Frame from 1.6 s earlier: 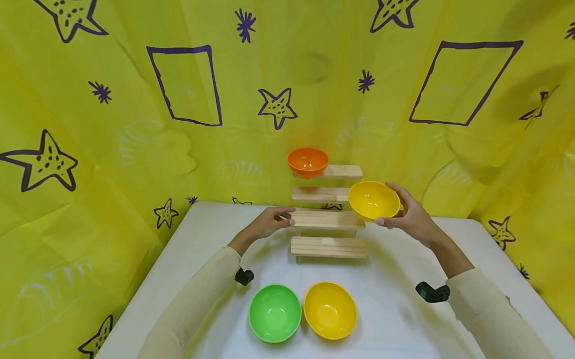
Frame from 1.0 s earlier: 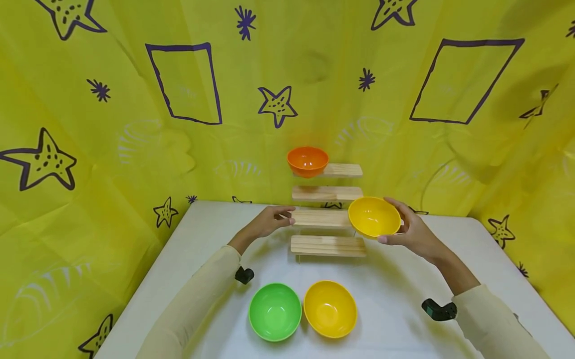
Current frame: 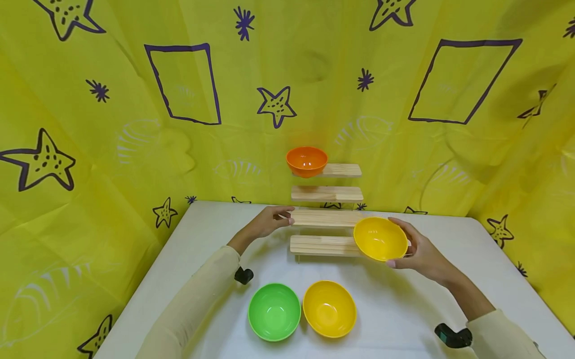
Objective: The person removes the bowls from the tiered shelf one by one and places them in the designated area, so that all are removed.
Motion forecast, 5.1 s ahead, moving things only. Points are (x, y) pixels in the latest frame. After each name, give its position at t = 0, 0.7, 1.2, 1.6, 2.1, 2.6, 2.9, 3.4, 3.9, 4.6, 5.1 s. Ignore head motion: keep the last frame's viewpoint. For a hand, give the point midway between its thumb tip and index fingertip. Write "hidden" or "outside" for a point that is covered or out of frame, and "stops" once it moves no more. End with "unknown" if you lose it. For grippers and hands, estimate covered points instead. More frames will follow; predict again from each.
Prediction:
yellow plastic bowl: (380, 239) (386, 250) (386, 256) (388, 262) (390, 271) (391, 281) (390, 286) (389, 295) (384, 303) stops
right hand: (391, 240) (397, 251) (397, 257) (399, 263) (402, 270) (403, 280) (403, 285) (400, 294) (395, 301) stops

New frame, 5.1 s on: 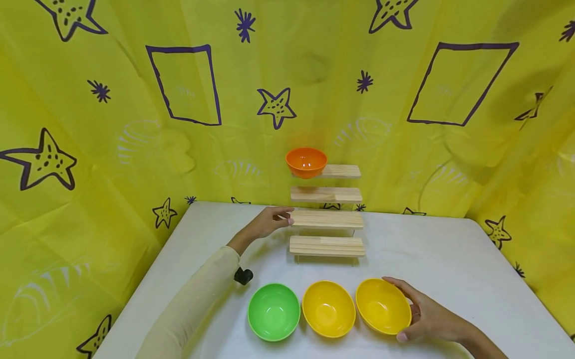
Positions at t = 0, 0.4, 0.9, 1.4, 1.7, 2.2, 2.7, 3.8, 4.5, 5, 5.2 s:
right hand: (394, 305) (396, 304) (410, 279) (393, 232) (374, 210) (342, 178) (326, 162) (316, 159) (318, 160) (322, 161) (325, 163)

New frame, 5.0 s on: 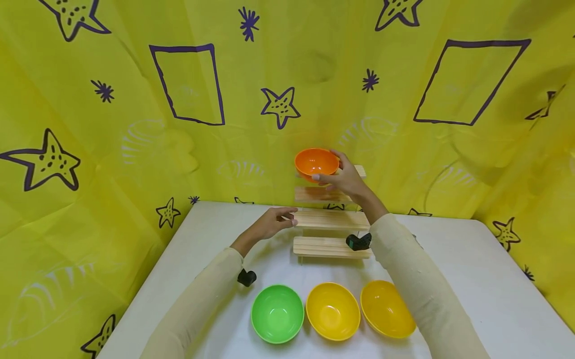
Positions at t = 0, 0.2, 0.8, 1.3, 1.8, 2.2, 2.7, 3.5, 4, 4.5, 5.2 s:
orange plastic bowl: (317, 165) (319, 165) (323, 172) (323, 178) (324, 188) (329, 193) (338, 200) (351, 212) (359, 219) (367, 228) (379, 239)
right hand: (327, 161) (329, 163) (334, 170) (335, 177) (335, 186) (340, 192) (349, 200) (362, 211) (371, 220) (380, 228) (390, 239)

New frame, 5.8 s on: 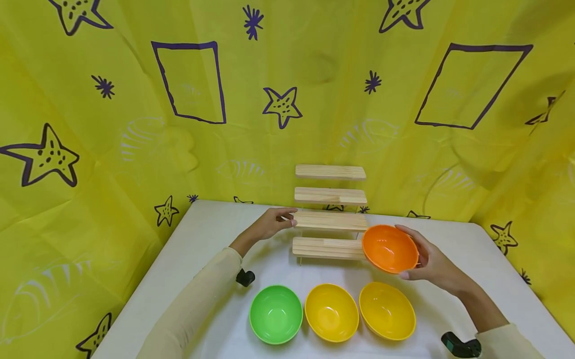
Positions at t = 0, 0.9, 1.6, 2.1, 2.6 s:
orange plastic bowl: (390, 249) (413, 267) (430, 282) (440, 296) (442, 307)
right hand: (402, 248) (425, 267) (442, 281) (450, 294) (454, 305)

